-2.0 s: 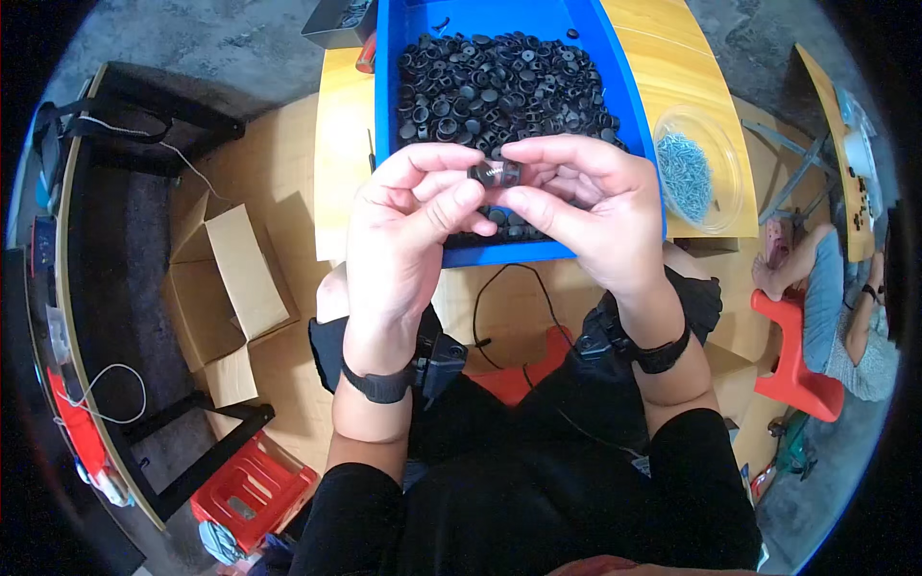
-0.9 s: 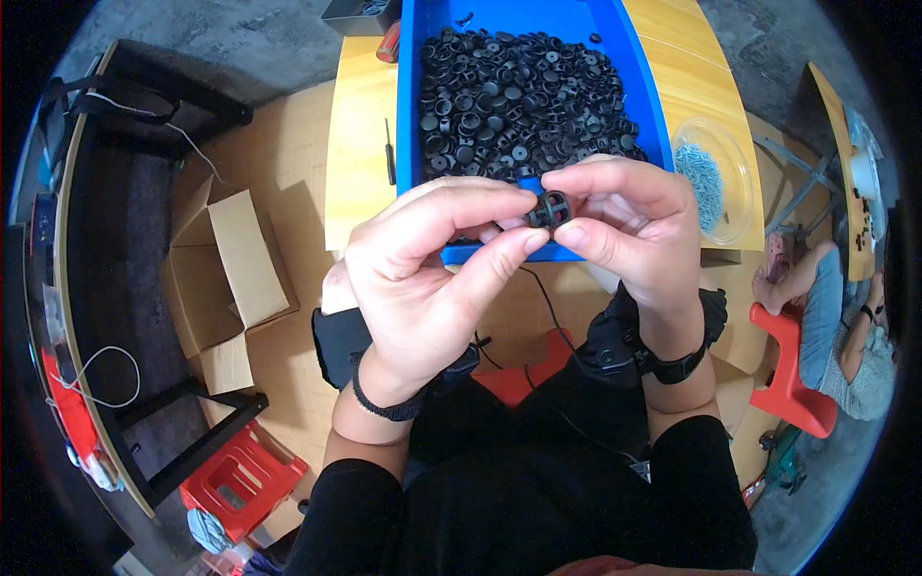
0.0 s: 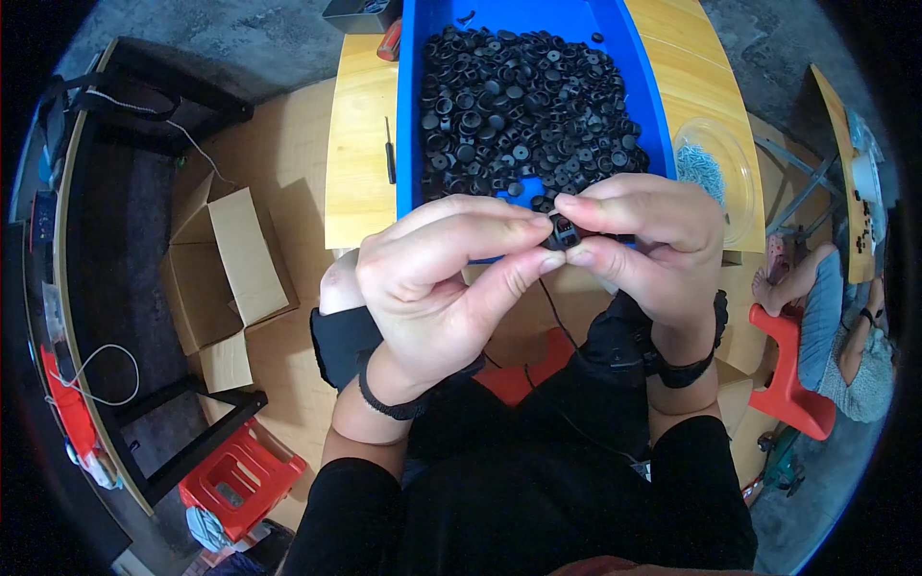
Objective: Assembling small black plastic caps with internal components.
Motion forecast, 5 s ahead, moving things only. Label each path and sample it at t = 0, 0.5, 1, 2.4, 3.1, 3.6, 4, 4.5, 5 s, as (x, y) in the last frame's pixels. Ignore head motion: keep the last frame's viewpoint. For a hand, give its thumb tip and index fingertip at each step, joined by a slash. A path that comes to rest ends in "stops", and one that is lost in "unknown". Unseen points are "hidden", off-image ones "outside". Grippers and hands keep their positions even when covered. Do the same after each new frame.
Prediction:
black plastic cap with spring: (553, 236) (560, 284) (558, 282) hidden hidden hidden hidden hidden hidden
black slotted plastic housing: (566, 232) (566, 267) (560, 275) hidden hidden hidden hidden hidden hidden
black plastic cap: hidden hidden hidden (550, 205) (581, 191) (566, 195) (568, 173) (493, 168) (415, 144)
small metal spring: hidden hidden hidden hidden (594, 198) (584, 196) (578, 175) (504, 163) (424, 139)
left hand: (548, 264)/(531, 238) (565, 307)/(574, 206) (564, 306)/(557, 223) (542, 218)/(543, 199) (577, 205)/(581, 187) (564, 207)/(567, 186) (560, 189)/(572, 154) (479, 182)/(484, 151) (396, 157)/(406, 131)
right hand: (571, 254)/(564, 209) (572, 284)/(558, 246) (573, 288)/(552, 258) (687, 165)/(686, 150) (608, 195)/(612, 184) (594, 197)/(606, 195) (590, 179)/(581, 175) (523, 158)/(516, 157) (492, 188)/(483, 167)

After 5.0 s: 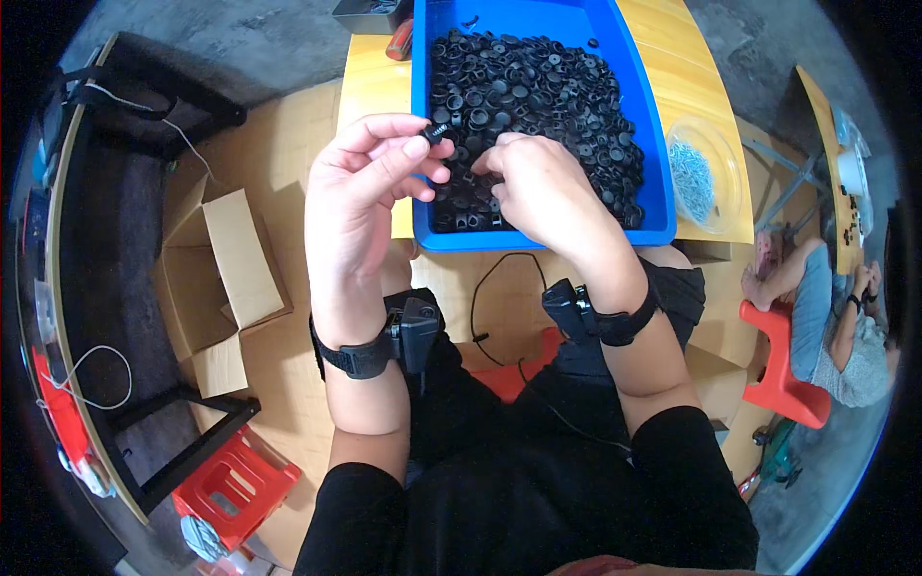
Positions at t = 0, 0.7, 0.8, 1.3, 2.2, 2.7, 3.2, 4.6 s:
black plastic cap: (432, 134) (490, 152) (497, 154) (528, 181) (532, 191) (534, 193) (535, 199) (560, 261)
small metal spring: (441, 130) (502, 149) (510, 151) (542, 182) hidden hidden hidden hidden
black slotted plastic housing: hidden (534, 150) (540, 144) (553, 179) (552, 187) (549, 191) (548, 196) (559, 245)
left hand: (415, 145)/(423, 122) (478, 160)/(482, 135) (486, 164)/(490, 138) (524, 208)/(518, 161) (528, 217)/(519, 175) (529, 217)/(523, 180) (530, 224)/(525, 193) (567, 294)/(562, 195)
right hand: (496, 183)/(487, 163) (542, 165)/(534, 141) (545, 168)/(537, 145) (564, 198)/(554, 151) (561, 204)/(555, 159) (559, 207)/(550, 167) (562, 206)/(554, 176) (573, 256)/(562, 223)

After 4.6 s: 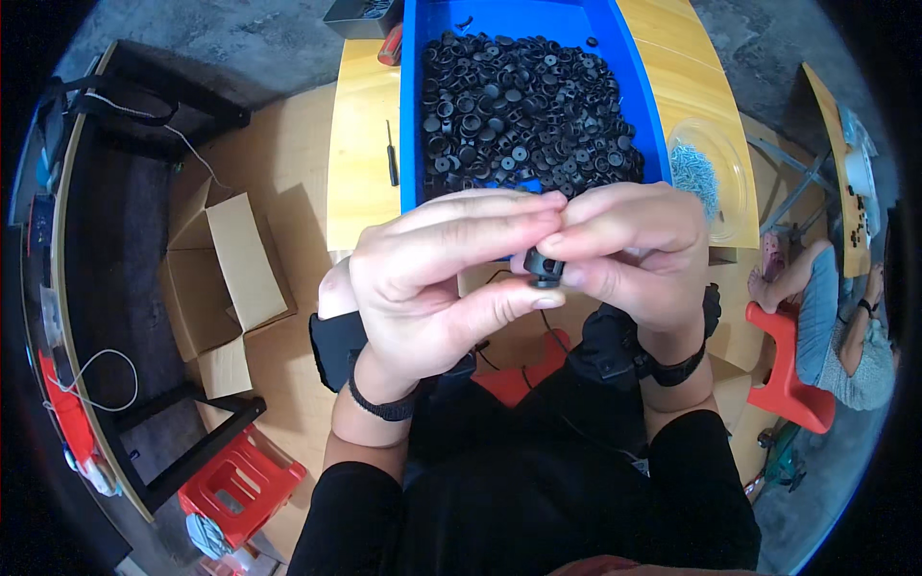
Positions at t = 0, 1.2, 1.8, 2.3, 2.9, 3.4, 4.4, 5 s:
black plastic cap: hidden hidden hidden (586, 205) (538, 187) (411, 147) (491, 175) (493, 179)
small metal spring: hidden hidden hidden (600, 209) (550, 187) (422, 143) (501, 174) (505, 178)
left hand: (552, 315)/(548, 211) (505, 190)/(507, 183) (519, 200)/(524, 182) (579, 228)/(584, 173) (529, 210)/(525, 160) (396, 160)/(401, 129) (464, 180)/(472, 147) (463, 186)/(476, 153)
right hand: (561, 274)/(547, 242) (723, 157)/(725, 149) (690, 163)/(687, 153) (619, 204)/(630, 191) (563, 195)/(575, 182) (475, 196)/(477, 172) (525, 193)/(515, 155) (532, 209)/(525, 166)

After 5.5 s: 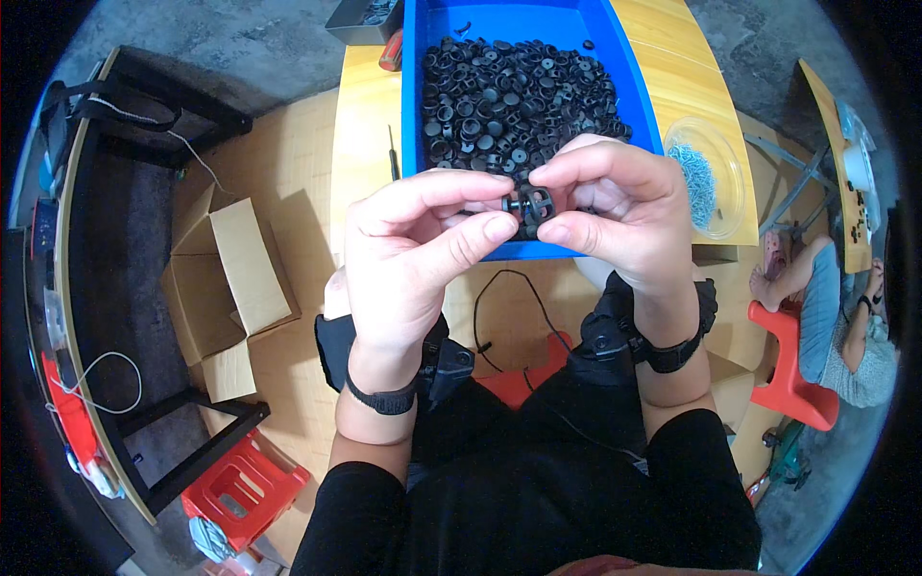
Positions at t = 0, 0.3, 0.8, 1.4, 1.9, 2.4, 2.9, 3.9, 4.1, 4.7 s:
black plastic cap: (511, 203) (516, 207) (517, 207) (521, 215) (531, 229) (546, 267) hidden hidden hidden hidden
black slotted plastic housing: (537, 204) (537, 207) (534, 206) (532, 212) (543, 222) (546, 255) (788, 145) hidden hidden hidden
black plastic cap: hidden hidden hidden hidden hidden hidden hidden hidden (504, 179) (579, 209)
left hand: (507, 231)/(498, 182) (514, 235)/(500, 186) (514, 234)/(505, 186) (512, 235)/(508, 202) (527, 257)/(520, 202) (554, 286)/(543, 204) (457, 159)/(457, 138) (485, 190)/(487, 171) (502, 187)/(509, 170) (578, 229)/(581, 187)
right hand: (544, 232)/(539, 176) (543, 237)/(537, 177) (540, 234)/(533, 179) (538, 227)/(533, 192) (549, 242)/(539, 196) (569, 270)/(545, 235) (783, 157)/(794, 141) (693, 166)/(694, 168) (703, 156)/(704, 161) (672, 186)/(667, 178)

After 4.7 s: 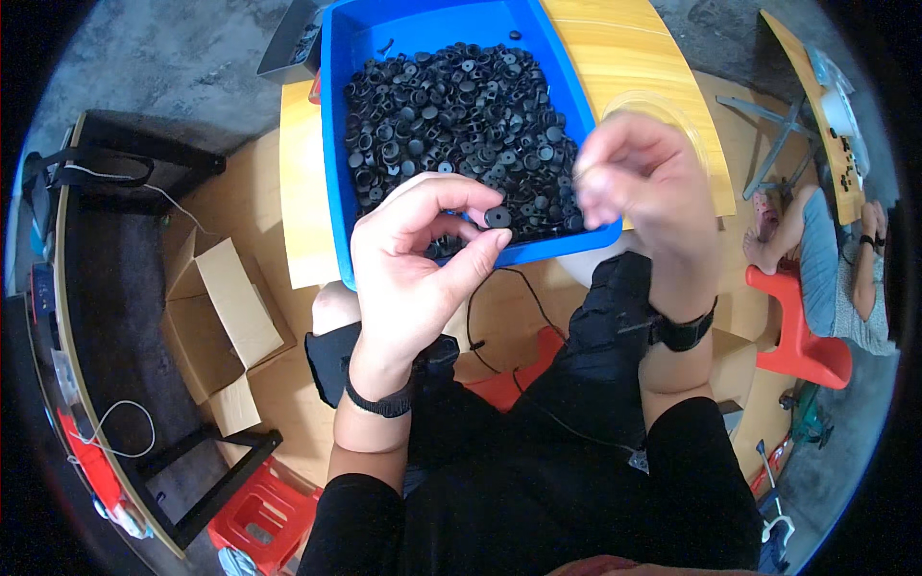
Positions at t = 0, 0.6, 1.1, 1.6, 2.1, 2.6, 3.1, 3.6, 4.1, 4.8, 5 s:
black plastic cap: (497, 217) (498, 240) (442, 226) (389, 214) (342, 204) (392, 214) (409, 191) (415, 185) (410, 179) (407, 215) (403, 218)
small metal spring: hidden hidden hidden hidden (350, 200) (405, 211) (419, 188) (426, 179) (419, 172) (422, 210) (421, 213)
black slotted plastic housing: hidden hidden hidden hidden hidden (450, 201) (439, 176) (440, 163) (442, 150) (433, 203) (448, 196)
left hand: (501, 238)/(494, 195) (504, 261)/(500, 208) (495, 248)/(474, 162) (441, 239)/(435, 209) (337, 218)/(328, 184) (392, 230)/(386, 191) (412, 207)/(405, 180) (421, 202)/(408, 173) (413, 198)/(399, 166) (411, 243)/(398, 195) (399, 239)/(389, 194)
right hand: (595, 175)/(589, 166) (502, 234)/(539, 212) (478, 231)/(516, 220) (422, 211)/(455, 200) (468, 237)/(460, 215) (452, 225)/(450, 192) (442, 190)/(448, 175) (431, 173)/(425, 172) (448, 160)/(442, 128) (446, 224)/(422, 181) (457, 221)/(433, 174)

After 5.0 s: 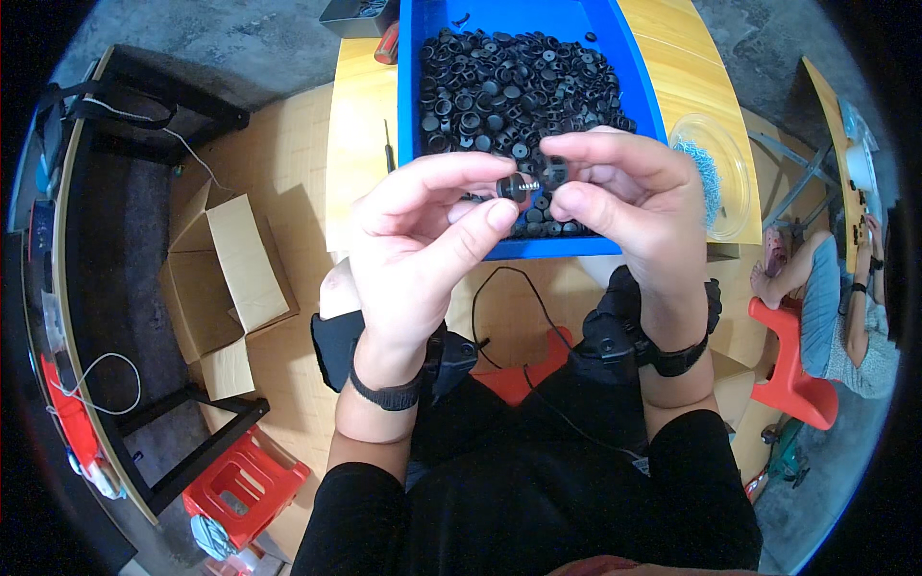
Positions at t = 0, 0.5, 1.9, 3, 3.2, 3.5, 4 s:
black plastic cap: (509, 187) (529, 206) (544, 225) hidden hidden hidden hidden
black slotted plastic housing: (555, 174) (552, 200) (561, 219) (779, 134) hidden hidden hidden
left hand: (503, 208)/(495, 160) (523, 234)/(508, 187) (537, 253)/(528, 214) (427, 150)/(424, 127) (502, 183)/(504, 170) (531, 203)/(523, 187) (526, 197)/(520, 182)
right hand: (558, 201)/(543, 150) (558, 224)/(547, 170) (568, 237)/(554, 189) (764, 141)/(776, 122) (795, 188)/(802, 179) (739, 164)/(740, 157) (682, 171)/(684, 167)

